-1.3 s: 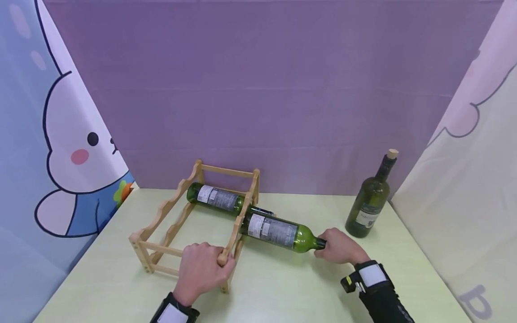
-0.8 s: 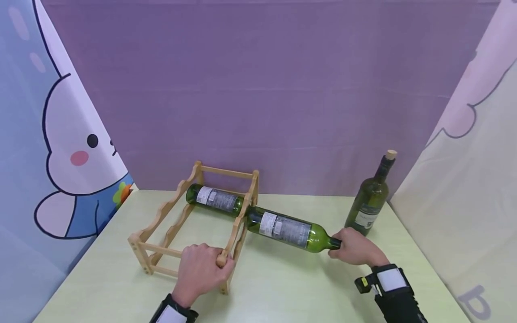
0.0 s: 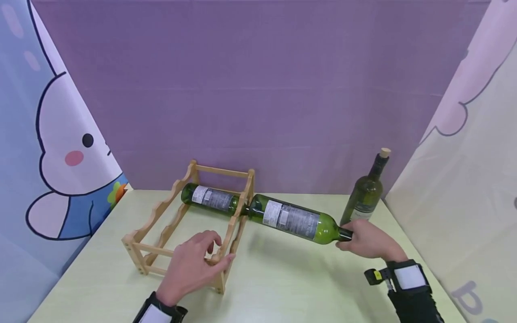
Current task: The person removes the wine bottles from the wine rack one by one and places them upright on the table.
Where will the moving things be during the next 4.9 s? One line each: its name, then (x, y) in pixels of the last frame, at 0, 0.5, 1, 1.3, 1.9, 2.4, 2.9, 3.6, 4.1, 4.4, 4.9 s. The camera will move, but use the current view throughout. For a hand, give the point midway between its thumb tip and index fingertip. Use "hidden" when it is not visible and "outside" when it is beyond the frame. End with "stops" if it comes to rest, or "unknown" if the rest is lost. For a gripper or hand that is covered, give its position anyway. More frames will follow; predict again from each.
green wine bottle with cork: (309, 224) (308, 224) (301, 226) (297, 229) (284, 230) (280, 231) (275, 228) (266, 211) (267, 201) (266, 198) (271, 207)
left hand: (227, 248) (230, 229) (243, 228) (253, 226) (263, 226) (255, 223) (250, 222) (247, 220) (255, 217) (262, 219) (273, 226)
right hand: (334, 242) (333, 241) (326, 242) (324, 244) (314, 243) (311, 244) (302, 221) (311, 198) (305, 192) (300, 191) (282, 187)

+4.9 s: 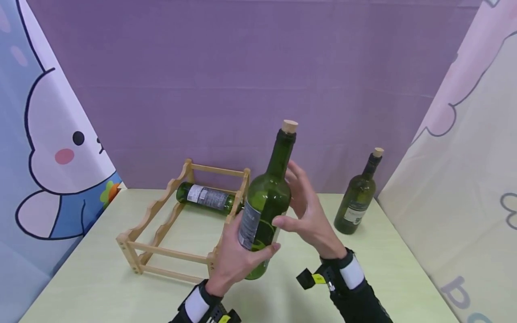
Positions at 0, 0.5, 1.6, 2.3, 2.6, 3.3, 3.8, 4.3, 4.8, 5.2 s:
green wine bottle with cork: (266, 205) (272, 212) (279, 213) (299, 203) (304, 196) (316, 181) (318, 173) (320, 171) (321, 174) (321, 178)
left hand: (268, 223) (273, 231) (272, 234) (237, 237) (228, 246) (215, 257) (213, 257) stops
right hand: (276, 184) (261, 189) (264, 198) (285, 187) (292, 181) (304, 164) (307, 158) (309, 156) (311, 158) (311, 163)

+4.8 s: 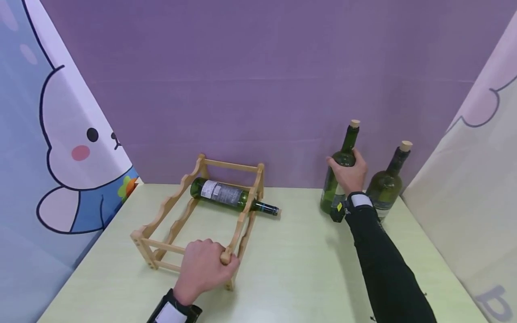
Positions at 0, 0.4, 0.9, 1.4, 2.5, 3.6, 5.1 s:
right hand: (329, 153) (329, 158) (328, 160) (330, 159) (340, 164) (315, 180) (265, 200)

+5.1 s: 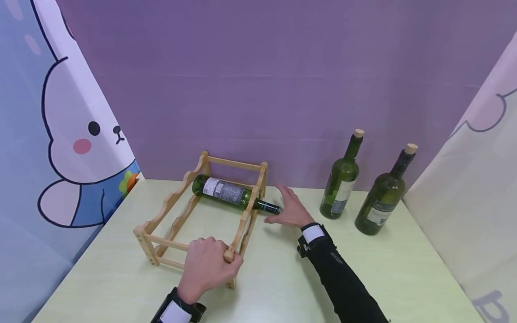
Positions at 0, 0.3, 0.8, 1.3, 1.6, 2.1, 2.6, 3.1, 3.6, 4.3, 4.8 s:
green wine bottle with blue neck band: (238, 196) (238, 196) (237, 195) (238, 195) (239, 195) (239, 194) (244, 194) (251, 196) (265, 199) (282, 207) (298, 214)
right hand: (267, 200) (262, 201) (259, 205) (260, 209) (260, 207) (261, 205) (268, 205) (277, 207) (289, 211) (306, 219) (321, 227)

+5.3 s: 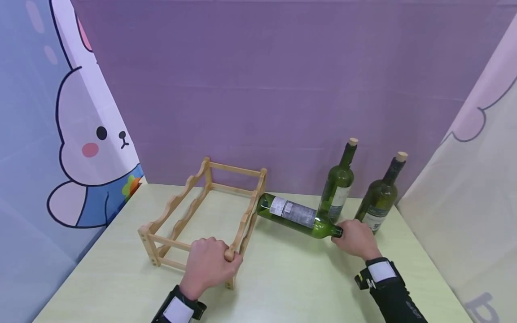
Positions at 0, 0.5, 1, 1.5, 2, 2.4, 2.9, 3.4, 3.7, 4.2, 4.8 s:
green wine bottle with blue neck band: (308, 220) (316, 220) (317, 221) (314, 223) (305, 228) (299, 230) (289, 234) (283, 230) (279, 226) (272, 212) (270, 198)
left hand: (229, 254) (229, 254) (238, 242) (247, 223) (268, 225) (267, 222) (259, 228) (251, 228) (248, 228) (251, 226) (262, 224)
right hand: (332, 235) (340, 235) (341, 235) (343, 236) (337, 239) (332, 239) (327, 240) (316, 220) (327, 203) (326, 203) (323, 188)

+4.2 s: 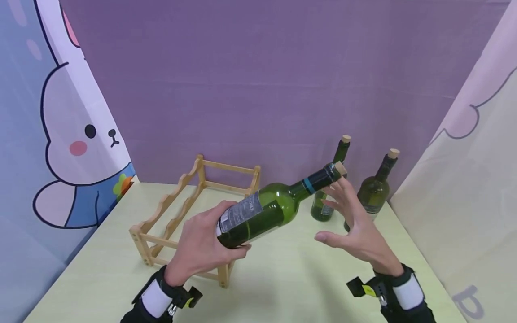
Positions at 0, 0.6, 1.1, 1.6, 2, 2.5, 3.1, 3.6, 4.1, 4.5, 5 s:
green wine bottle with blue neck band: (266, 210) (263, 196) (262, 198) (271, 204) (273, 208) (276, 211) (284, 212) (297, 212) (310, 212) (325, 211) (346, 212)
left hand: (244, 225) (256, 223) (264, 223) (272, 226) (274, 230) (278, 236) (270, 225) (253, 226) (237, 237) (229, 251) (223, 252)
right hand: (319, 200) (316, 186) (294, 181) (266, 183) (259, 189) (260, 196) (269, 197) (284, 196) (297, 196) (311, 194) (332, 193)

